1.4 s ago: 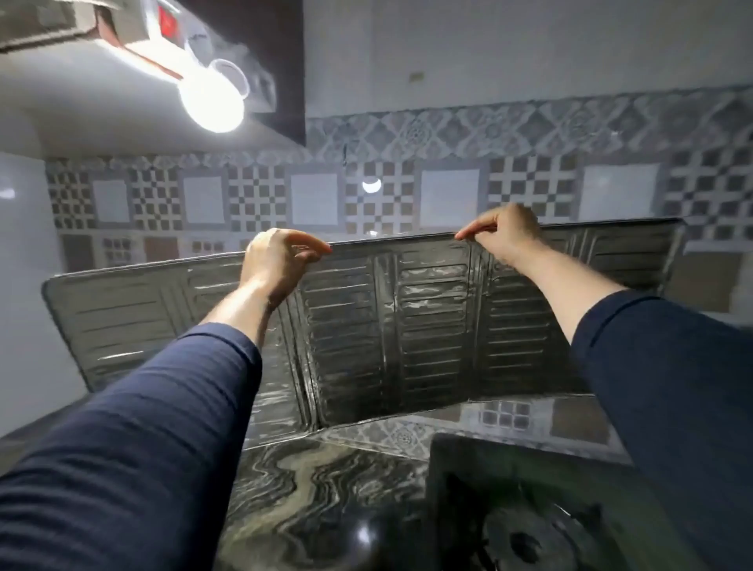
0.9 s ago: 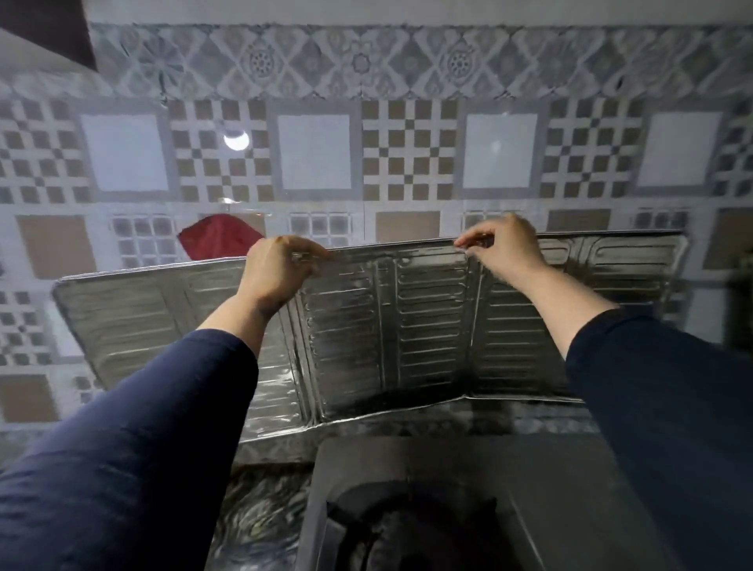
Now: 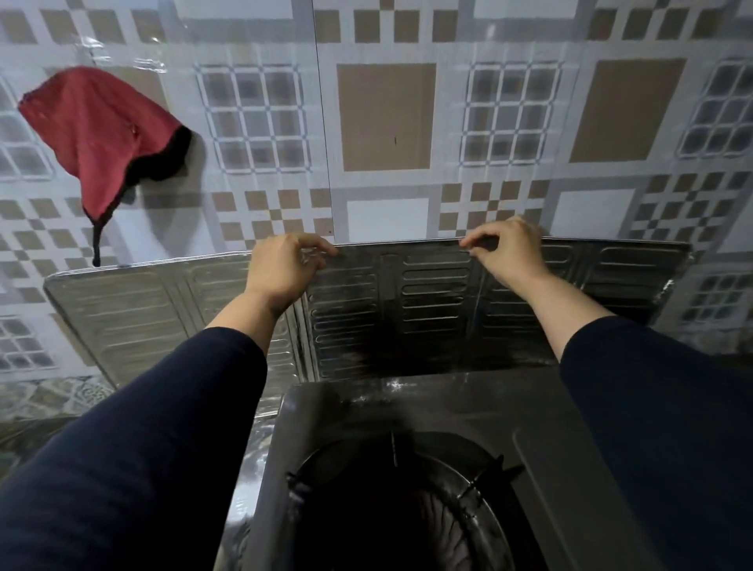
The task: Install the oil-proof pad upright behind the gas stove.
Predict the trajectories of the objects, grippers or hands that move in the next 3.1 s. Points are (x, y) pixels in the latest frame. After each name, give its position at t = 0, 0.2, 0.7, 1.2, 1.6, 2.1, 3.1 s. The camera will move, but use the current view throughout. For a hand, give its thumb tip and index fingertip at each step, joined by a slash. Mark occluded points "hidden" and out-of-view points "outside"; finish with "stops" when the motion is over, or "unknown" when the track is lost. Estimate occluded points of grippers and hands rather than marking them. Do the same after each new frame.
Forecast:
folding silver foil oil-proof pad: (389, 321) (387, 319) (384, 320) (383, 321) (372, 313) (360, 312) (362, 319)
left hand: (325, 257)/(336, 250) (319, 255)/(336, 251) (233, 253)/(255, 251) (221, 268)/(238, 254) (232, 266)/(243, 247) (244, 261)/(245, 252) (249, 266)/(249, 257)
right hand: (468, 248)/(459, 238) (430, 250)/(420, 243) (377, 247)/(358, 242) (382, 241)/(361, 238) (373, 231)/(352, 229) (354, 228)/(334, 228) (343, 245)/(328, 235)

